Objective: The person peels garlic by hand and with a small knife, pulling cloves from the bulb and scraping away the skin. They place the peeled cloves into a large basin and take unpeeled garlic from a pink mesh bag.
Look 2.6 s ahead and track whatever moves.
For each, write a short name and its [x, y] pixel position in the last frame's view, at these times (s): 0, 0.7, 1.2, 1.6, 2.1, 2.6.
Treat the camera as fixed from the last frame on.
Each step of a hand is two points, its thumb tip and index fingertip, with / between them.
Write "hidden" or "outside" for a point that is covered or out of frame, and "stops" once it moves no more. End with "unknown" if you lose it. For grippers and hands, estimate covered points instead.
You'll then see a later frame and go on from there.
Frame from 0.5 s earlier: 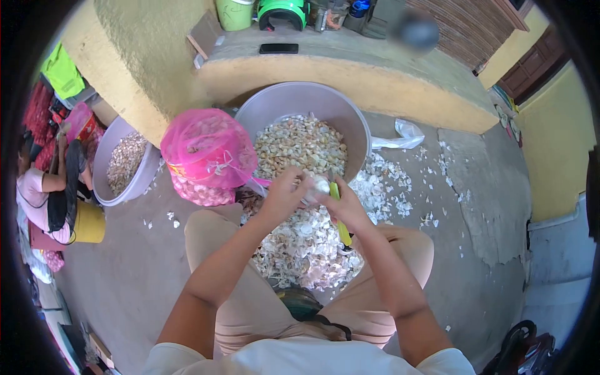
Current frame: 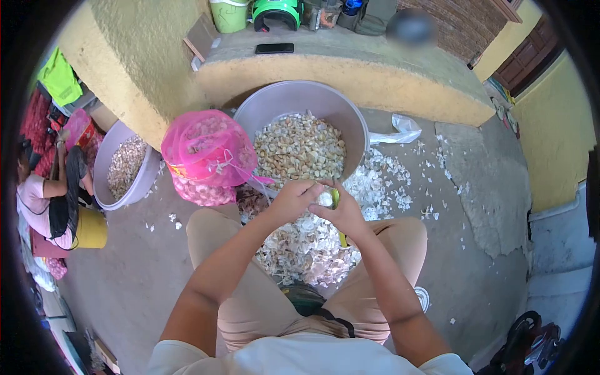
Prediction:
white garlic bulb: [323, 198] [310, 185] [314, 180] [307, 188] [298, 189] [300, 190]
small knife with yellow-green handle: [338, 214] [323, 199] [332, 203] [323, 207] [338, 201] [345, 212]
left hand: [320, 187]/[319, 193] [305, 172]/[305, 180] [303, 195]/[296, 195] [307, 197]/[303, 183] [303, 200]/[300, 183] [300, 201]/[301, 178]
right hand: [311, 208]/[323, 183] [298, 190]/[308, 174] [322, 176]/[323, 168] [317, 179]/[312, 189] [328, 176]/[324, 185] [323, 190]/[328, 191]

